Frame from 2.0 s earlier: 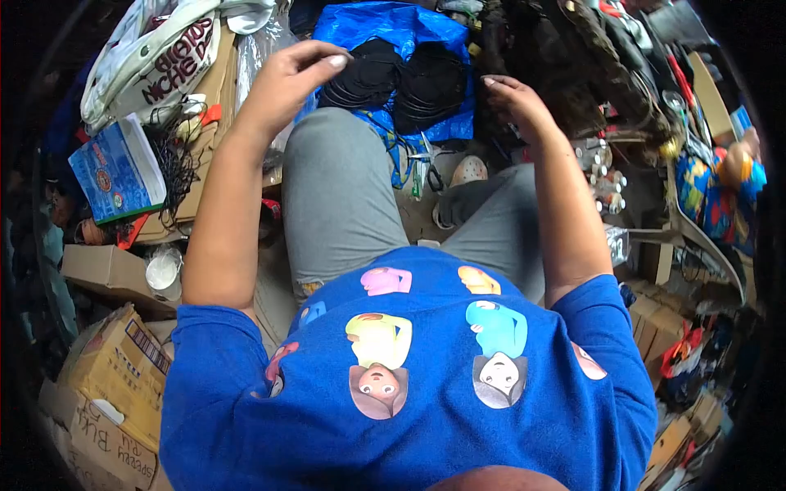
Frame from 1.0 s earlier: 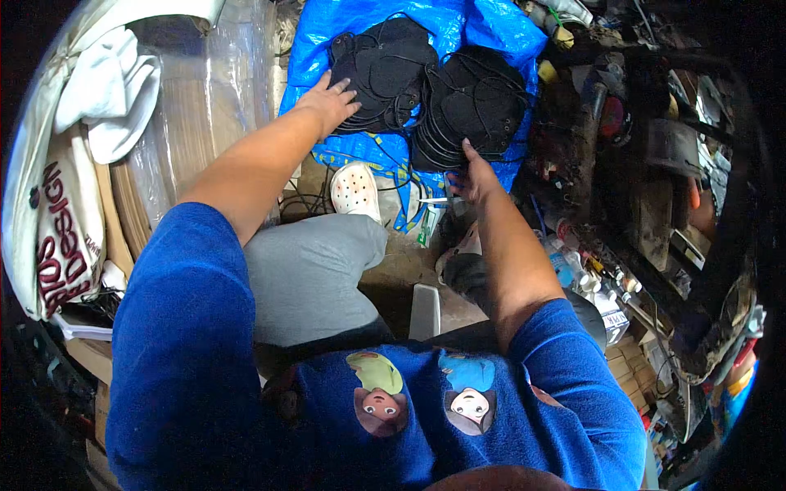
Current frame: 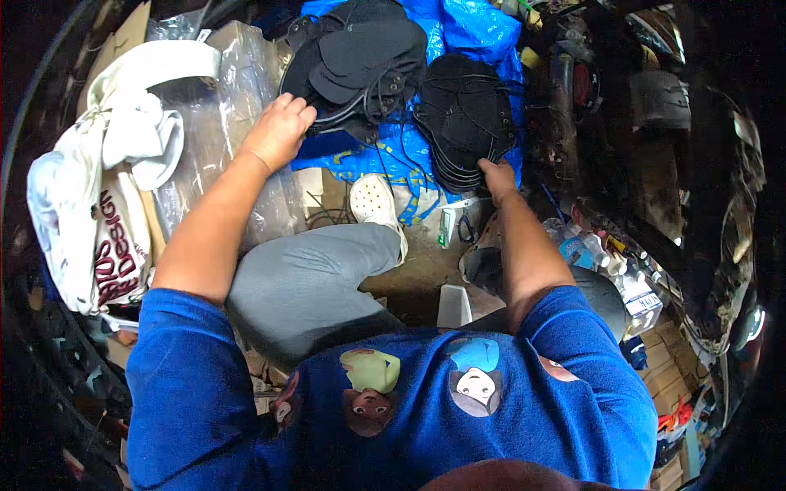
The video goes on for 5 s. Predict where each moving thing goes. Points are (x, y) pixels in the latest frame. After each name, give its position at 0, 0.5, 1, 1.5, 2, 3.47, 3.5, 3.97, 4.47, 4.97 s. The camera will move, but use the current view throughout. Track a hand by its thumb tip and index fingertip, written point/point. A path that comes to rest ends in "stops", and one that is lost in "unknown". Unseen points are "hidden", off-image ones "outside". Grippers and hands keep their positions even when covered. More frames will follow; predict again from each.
stack of flat black shoe pieces with laces: (356, 64) (341, 100) (252, 58) (186, 82) (75, 147) (458, 145) (457, 138) (412, 50) (311, 64) (311, 64)
stack of flat black shoe pieces with laces: (464, 119) (455, 128) (441, 84) (454, 97) (495, 170) (476, 227) (473, 219) (406, 130) (310, 111) (310, 111)
left hand: (295, 136)/(307, 114) (271, 184)/(281, 163) (232, 190)/(213, 164) (152, 255)/(129, 219) (90, 307)/(52, 286) (484, 288)/(483, 264) (486, 285)/(485, 260) (506, 237)/(504, 195) (493, 259)/(486, 198) (612, 305)/(624, 274)
right hand: (479, 159)/(488, 160) (471, 154)/(486, 143) (471, 138)/(487, 132) (497, 142)/(511, 130) (549, 210)/(551, 183) (506, 226)/(486, 223) (506, 223)/(489, 222) (462, 150)/(451, 144) (359, 109)/(392, 101) (514, 232)/(528, 203)

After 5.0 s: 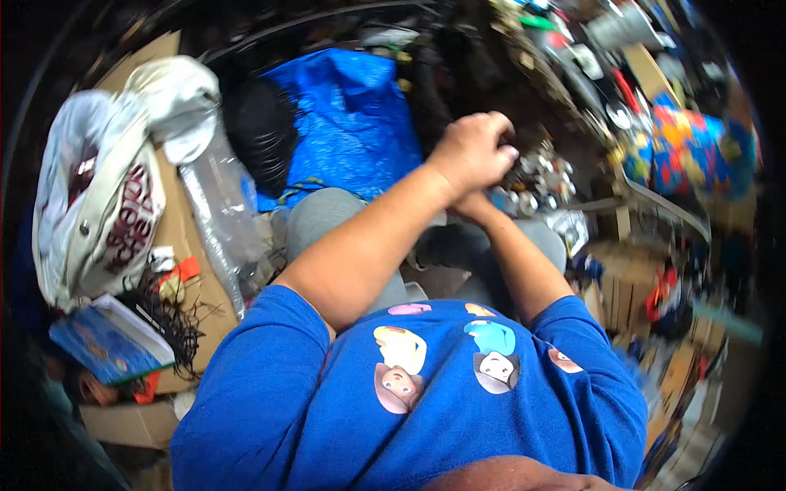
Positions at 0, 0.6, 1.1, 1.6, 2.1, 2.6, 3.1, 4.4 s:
small bundle of black leather shoe uppers: hidden (556, 441) (556, 441) (556, 441) (556, 441) (553, 430) (561, 444) (468, 276)
left hand: (509, 152)/(504, 135) (532, 205)/(531, 194) (576, 364)/(586, 349) (553, 377)/(552, 351) (536, 369)/(530, 357) (558, 371)/(566, 354) (589, 322)/(593, 300) (554, 294)/(555, 276)
right hand: (438, 198)/(438, 175) (579, 384)/(580, 381) (543, 480)/(543, 478) (534, 480)/(534, 480) (534, 474)/(526, 467) (530, 440)/(563, 443) (548, 462)/(571, 465) (471, 303)/(479, 273)

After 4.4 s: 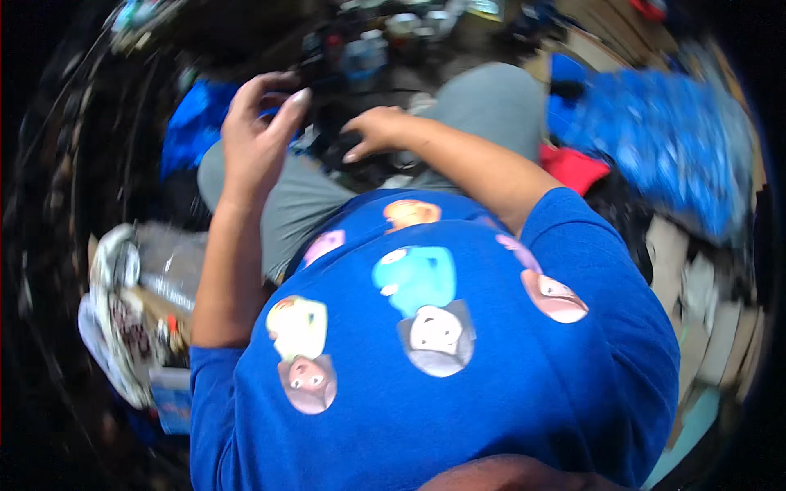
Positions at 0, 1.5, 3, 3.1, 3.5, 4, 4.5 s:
large bundle of black leather shoe uppers: hidden (592, 267) (525, 11) (528, 58) (325, 115) (301, 141) hidden
bundle of black leather shoe uppers: hidden hidden (602, 261) (602, 261) (602, 261) (602, 261) (621, 285)
left hand: (302, 94)/(292, 81) (589, 205)/(603, 180) unknown
right hand: (352, 162)/(348, 128) (617, 269)/(612, 275) (727, 167)/(721, 139) (680, 122)/(672, 97) (362, 92)/(371, 63) (312, 157)/(319, 138) (604, 281)/(619, 274)

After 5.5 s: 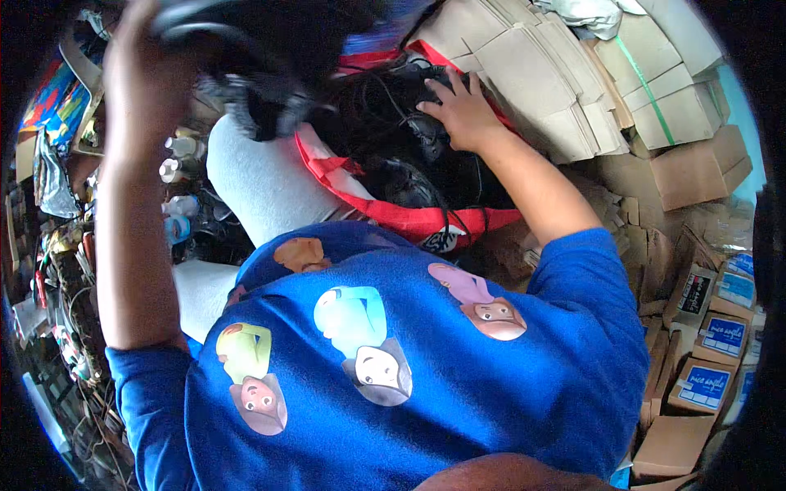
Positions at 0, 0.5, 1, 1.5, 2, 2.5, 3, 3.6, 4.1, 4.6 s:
bundle of black leather shoe uppers: (264, 43) (149, 210) (235, 244) (191, 272) hidden hidden hidden hidden hidden hidden
bundle of black leather shoe uppers: (411, 129) (458, 134) (534, 17) (191, 211) (227, 260) (233, 273) (240, 273) (231, 271) stops
black leather shoe upper: hidden hidden hidden hidden hidden hidden hidden (202, 370) (218, 409) (207, 416)
left hand: (179, 45)/outside (127, 223)/(107, 203) (240, 244)/(230, 225) (180, 249)/(175, 246) (247, 283)/(215, 250) (251, 286)/(214, 265) (252, 289)/(222, 269) (206, 365)/(213, 361) (234, 435)/(231, 423) (229, 388)/(222, 390)
right hand: (458, 135)/(423, 104) (495, 122)/(480, 100) unknown

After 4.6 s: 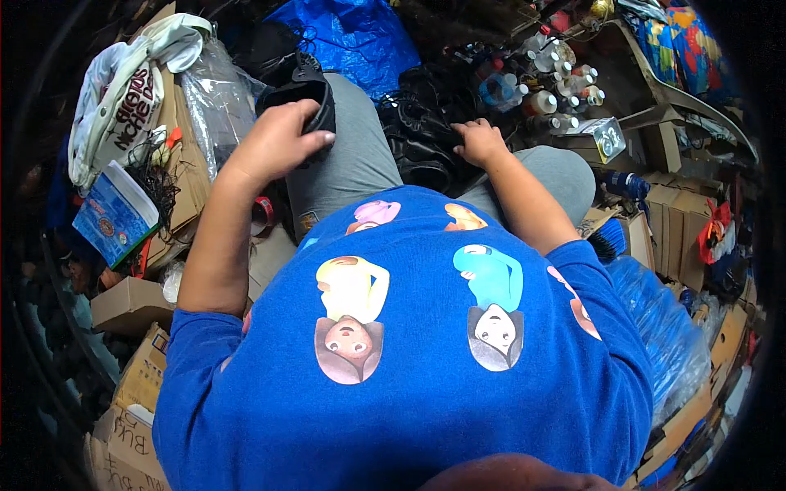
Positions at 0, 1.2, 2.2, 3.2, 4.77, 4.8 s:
black leather shoe upper: (301, 108) (340, 140) (340, 140) (338, 115) (342, 121) (343, 122)
black leather shoe upper: hidden (466, 113) (451, 111) (451, 24) (392, 66) (393, 66)
left hand: (324, 139)/(314, 117) (398, 86)/(396, 55) (388, 63)/(392, 50) (339, 102)/(317, 71) (341, 75)/(329, 76) (339, 75)/(327, 76)
right hand: (458, 150)/(455, 124) (539, 118)/(512, 95) (535, 119)/(495, 112) (452, 80)/(450, 29) (392, 176)/(382, 153) (394, 174)/(381, 152)

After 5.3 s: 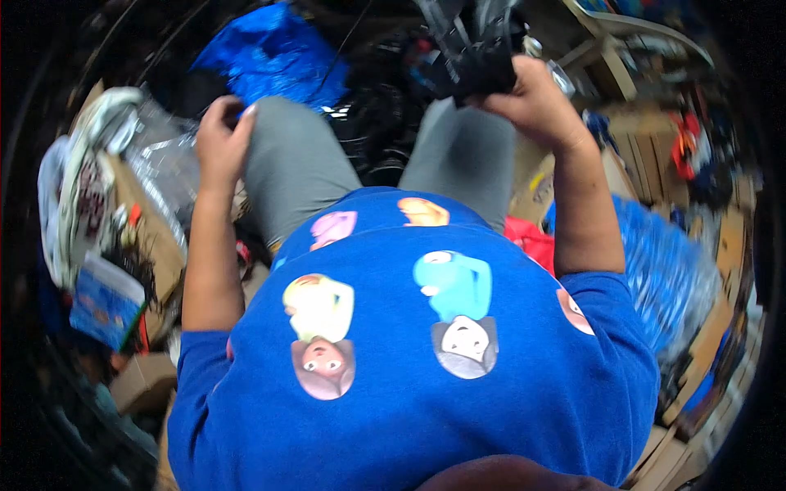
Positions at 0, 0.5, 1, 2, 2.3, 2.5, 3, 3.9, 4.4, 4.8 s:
black leather shoe upper: (461, 55) (527, 145) hidden hidden hidden hidden hidden hidden hidden hidden
black leather shoe upper: (479, 43) (540, 137) hidden hidden hidden hidden hidden hidden hidden hidden
black leather shoe upper: hidden hidden (372, 114) (256, 119) (247, 140) (248, 134) (261, 134) (262, 77) (303, 108) (303, 108)
black leather shoe upper: hidden hidden hidden hidden (399, 115) (409, 89) (410, 88) (456, 83) (466, 83) (482, 87)
black leather shoe upper: hidden hidden hidden hidden hidden hidden hidden (361, 160) (383, 162) (384, 136)
left hand: (251, 106)/(241, 104) (274, 112)/(265, 99) (348, 141)/(345, 124) (169, 146)/(192, 127) (258, 186)/(255, 162) (275, 199)/(261, 162) (264, 217)/(271, 166) (278, 101)/(271, 84) (377, 184)/(370, 172) (365, 130)/(369, 110)
right hand: (476, 107)/(474, 84) (508, 179)/(520, 168) (501, 176)/(502, 176) (424, 112)/(418, 95) (427, 137)/(427, 133) (448, 68)/(433, 73) (482, 88)/(460, 84) (503, 85)/(489, 72) (504, 76)/(492, 70) (509, 83)/(502, 75)

